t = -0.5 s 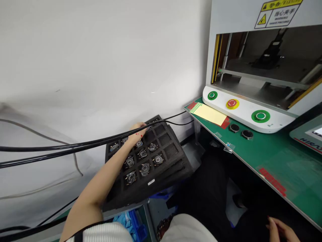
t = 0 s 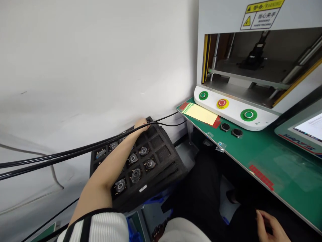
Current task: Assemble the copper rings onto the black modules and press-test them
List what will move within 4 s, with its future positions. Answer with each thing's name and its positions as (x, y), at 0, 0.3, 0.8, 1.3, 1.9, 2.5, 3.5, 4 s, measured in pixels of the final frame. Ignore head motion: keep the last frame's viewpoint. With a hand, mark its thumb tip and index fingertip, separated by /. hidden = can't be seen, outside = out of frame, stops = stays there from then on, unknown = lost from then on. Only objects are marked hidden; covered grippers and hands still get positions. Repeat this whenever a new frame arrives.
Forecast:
black watch module with copper ring: hidden (143, 124) (210, 182) (280, 240) outside outside outside (292, 236)
right hand: (260, 215)/(259, 210) (258, 216)/(256, 211) (269, 231)/(268, 232) outside outside/(290, 224) outside outside outside/(313, 241)

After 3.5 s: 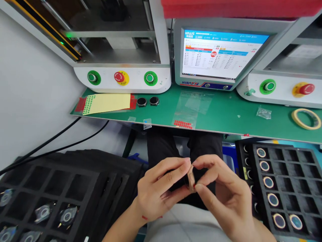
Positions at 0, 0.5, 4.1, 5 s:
black watch module with copper ring: (191, 178) (189, 167) (203, 186) (192, 190)
left hand: (192, 185)/(195, 165) (188, 180)/(193, 153) (203, 181)/(207, 176) (186, 169)/(197, 188)
right hand: (198, 182)/(200, 191) (211, 165)/(202, 155) (209, 180)/(202, 176) (187, 215)/(207, 175)

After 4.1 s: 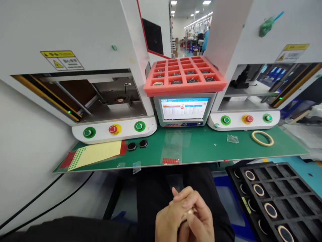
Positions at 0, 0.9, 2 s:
black watch module with copper ring: (187, 220) (174, 224) (182, 194)
left hand: (189, 216)/(193, 210) (168, 203)/(179, 222) (177, 196)/(177, 176)
right hand: (188, 210)/(183, 208) outside/(182, 203) (184, 196)/(184, 191)

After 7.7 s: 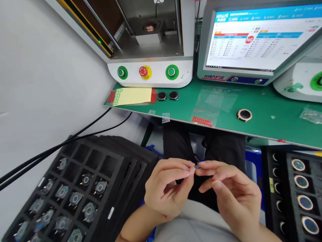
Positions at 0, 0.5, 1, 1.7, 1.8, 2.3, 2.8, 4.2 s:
clear protective film: (196, 167) (195, 174) (195, 174) (195, 141) (194, 141) (196, 152) (204, 162) (206, 170)
left hand: (188, 170)/(189, 174) (187, 176)/(188, 180) (190, 167)/(188, 165) (190, 140)/(191, 140) (189, 140)/(190, 140) (189, 143)/(190, 146) (200, 156)/(195, 153) (205, 169)/(205, 171)
right hand: (211, 182)/(213, 182) (210, 188)/(210, 189) (209, 171)/(211, 176) (179, 188)/(186, 191) (178, 190)/(186, 189) (181, 190)/(195, 184) (206, 166)/(204, 171) (209, 170)/(208, 173)

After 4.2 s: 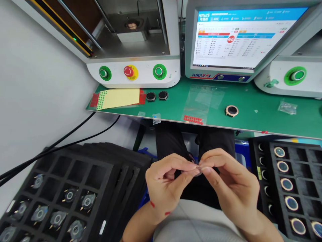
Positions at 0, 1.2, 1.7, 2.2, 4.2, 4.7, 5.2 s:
black watch module with copper ring: (69, 196) (69, 196) (69, 196) hidden hidden (44, 207) (164, 179)
clear protective film: (199, 169) (198, 166) (192, 156) (172, 119) (171, 116) stops
left hand: (198, 168)/(198, 170) (188, 162)/(186, 164) (187, 152)/(187, 155) (169, 117)/(168, 119) (70, 181)/(70, 187) (61, 192)/(49, 204) (171, 181)/(158, 178)
right hand: (202, 169)/(201, 172) (210, 166)/(209, 170) (192, 150)/(192, 159) (169, 113)/(171, 111) unknown

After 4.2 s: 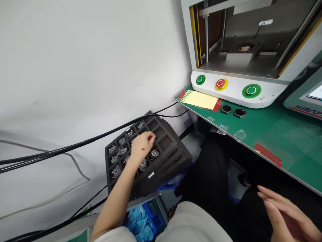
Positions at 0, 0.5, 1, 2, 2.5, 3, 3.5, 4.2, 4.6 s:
black watch module with copper ring: hidden (146, 140) (231, 181) (267, 203) (270, 206) (268, 206) (261, 184) (269, 197) (289, 212)
left hand: (159, 135)/(158, 138) (152, 138)/(146, 140) (232, 189)/(226, 177) (263, 229)/(274, 191) (269, 229)/(279, 197) (266, 232)/(282, 198) (260, 178)/(259, 190) (269, 201)/(281, 209) (287, 224)/(301, 223)

